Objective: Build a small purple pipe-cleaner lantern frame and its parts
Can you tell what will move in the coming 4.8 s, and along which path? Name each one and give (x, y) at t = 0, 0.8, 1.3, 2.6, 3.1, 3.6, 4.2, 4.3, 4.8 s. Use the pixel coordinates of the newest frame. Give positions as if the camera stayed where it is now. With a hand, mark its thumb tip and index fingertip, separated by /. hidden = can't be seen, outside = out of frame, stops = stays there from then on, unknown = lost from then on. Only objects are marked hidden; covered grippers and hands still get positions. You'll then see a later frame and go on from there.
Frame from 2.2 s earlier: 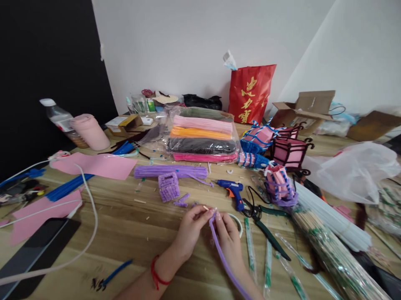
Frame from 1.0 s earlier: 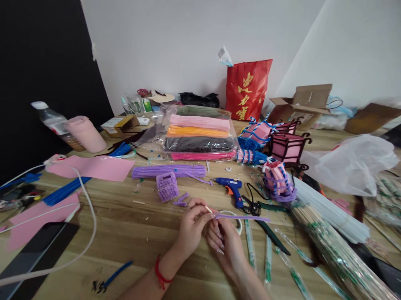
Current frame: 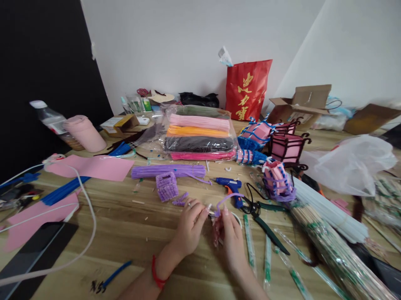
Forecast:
purple pipe cleaner: (226, 199) (216, 212) (213, 213) (210, 222) (222, 228) (213, 219) (208, 216) (217, 220) (204, 215)
short wooden stick: (211, 213) (211, 214) (209, 213) (214, 233) (228, 237) hidden hidden hidden hidden
left hand: (208, 209)/(208, 223) (212, 209)/(212, 225) (213, 209)/(212, 220) (208, 211)/(206, 224) (220, 224)/(216, 241) (207, 213)/(209, 222) (203, 207)/(204, 218) (210, 215)/(211, 226) (201, 204)/(200, 217)
right hand: (224, 210)/(218, 227) (221, 212)/(219, 226) (220, 214)/(215, 228) (214, 233)/(215, 247) (225, 220)/(231, 238) (221, 221)/(223, 237) (212, 223)/(214, 237) (224, 216)/(226, 230) (205, 227)/(205, 240)

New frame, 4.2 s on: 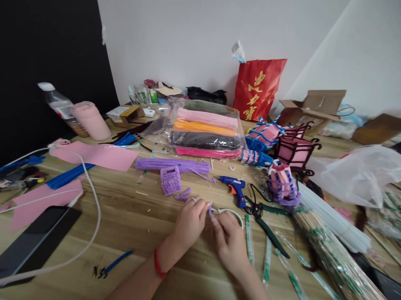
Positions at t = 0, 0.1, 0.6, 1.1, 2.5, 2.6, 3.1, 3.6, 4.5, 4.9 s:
purple pipe cleaner: (211, 213) (220, 217) (207, 212) (209, 210) (219, 222) (212, 212) (222, 218) (215, 213) (219, 214) (222, 223)
left hand: (207, 204)/(206, 214) (213, 213)/(213, 223) (204, 200)/(203, 213) (204, 199)/(204, 215) (216, 213)/(212, 231) (209, 203)/(207, 222) (215, 215)/(209, 228) (211, 206)/(208, 219) (213, 212)/(213, 225) (218, 214)/(213, 230)
right hand: (215, 220)/(216, 234) (228, 215)/(229, 228) (207, 224)/(207, 237) (216, 216)/(212, 230) (226, 220)/(228, 237) (218, 220)/(216, 236) (233, 214)/(234, 229) (218, 227)/(214, 241) (223, 216)/(223, 234) (225, 212)/(222, 231)

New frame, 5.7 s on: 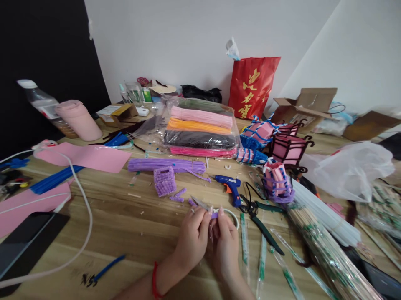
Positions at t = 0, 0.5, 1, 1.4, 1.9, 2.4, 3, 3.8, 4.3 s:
purple pipe cleaner: (214, 215) (213, 212) (214, 213) (215, 216) (215, 214) (202, 201) (189, 189) stops
short wooden stick: (134, 196) (134, 196) (134, 196) (134, 196) (134, 196) (134, 196) (131, 197) (143, 203) (147, 198)
purple pipe cleaner: (197, 175) (197, 175) (197, 175) (197, 175) (197, 175) (197, 175) (197, 175) (197, 175) (186, 174)
left hand: (207, 214)/(209, 227) (207, 203)/(207, 231) (210, 215)/(207, 222) (211, 219)/(209, 221) (212, 217)/(210, 218) (196, 203)/(198, 187) (136, 199)/(134, 193) (144, 200)/(144, 202) (151, 199)/(150, 197)
right hand: (222, 211)/(218, 228) (223, 209)/(219, 224) (220, 207)/(217, 223) (218, 210)/(220, 228) (223, 206)/(220, 229) (224, 205)/(221, 216) (220, 208)/(217, 221) (203, 195)/(201, 190) (193, 180)/(192, 182)

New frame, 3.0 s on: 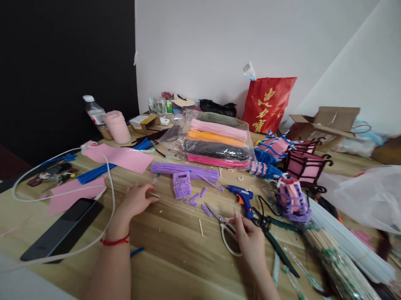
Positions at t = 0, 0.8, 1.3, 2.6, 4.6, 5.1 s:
short wooden stick: (154, 195) (164, 201) (169, 197) (200, 226) (215, 212) (213, 212)
purple pipe cleaner: (210, 182) (210, 182) (202, 180) (218, 225) (212, 221) (213, 221)
left hand: (157, 197)/(155, 192) (164, 199)/(163, 201) (171, 198)/(170, 197) (200, 230)/(210, 220) (217, 212)/(218, 221) (217, 211)/(220, 217)
right hand: (234, 215)/(230, 228) (217, 201)/(215, 196) (208, 186)/(207, 188) (232, 256)/(223, 246) unknown

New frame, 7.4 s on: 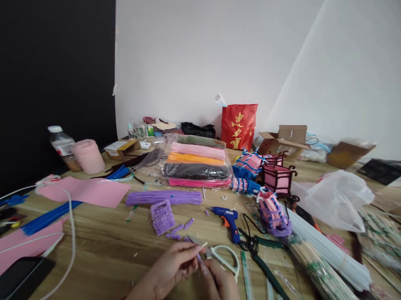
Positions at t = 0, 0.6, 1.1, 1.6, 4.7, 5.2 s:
short wooden stick: (203, 246) (203, 246) (202, 251) hidden hidden (216, 275)
purple pipe cleaner: (200, 260) (200, 260) (200, 260) (210, 269) (198, 258) (212, 268)
left hand: (201, 248)/(204, 252) (201, 246)/(201, 260) (197, 253)/(197, 267) (207, 267)/(211, 278) (195, 239)/(194, 254) (206, 259)/(203, 281)
right hand: (202, 268)/(195, 272) (202, 268)/(194, 263) (206, 266)/(205, 276) (219, 266)/(214, 271) (198, 273)/(195, 292) (216, 257)/(216, 277)

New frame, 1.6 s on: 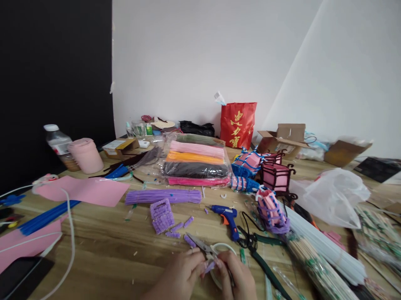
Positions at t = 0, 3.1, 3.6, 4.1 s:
purple pipe cleaner: (210, 267) (198, 256) (212, 265) (204, 254)
left hand: (207, 265)/(211, 275) (195, 237)/(194, 252) (206, 257)/(204, 278) (198, 240)/(195, 258)
right hand: (218, 263)/(214, 268) (199, 270)/(195, 289) (216, 255)/(216, 274) (208, 268)/(208, 290)

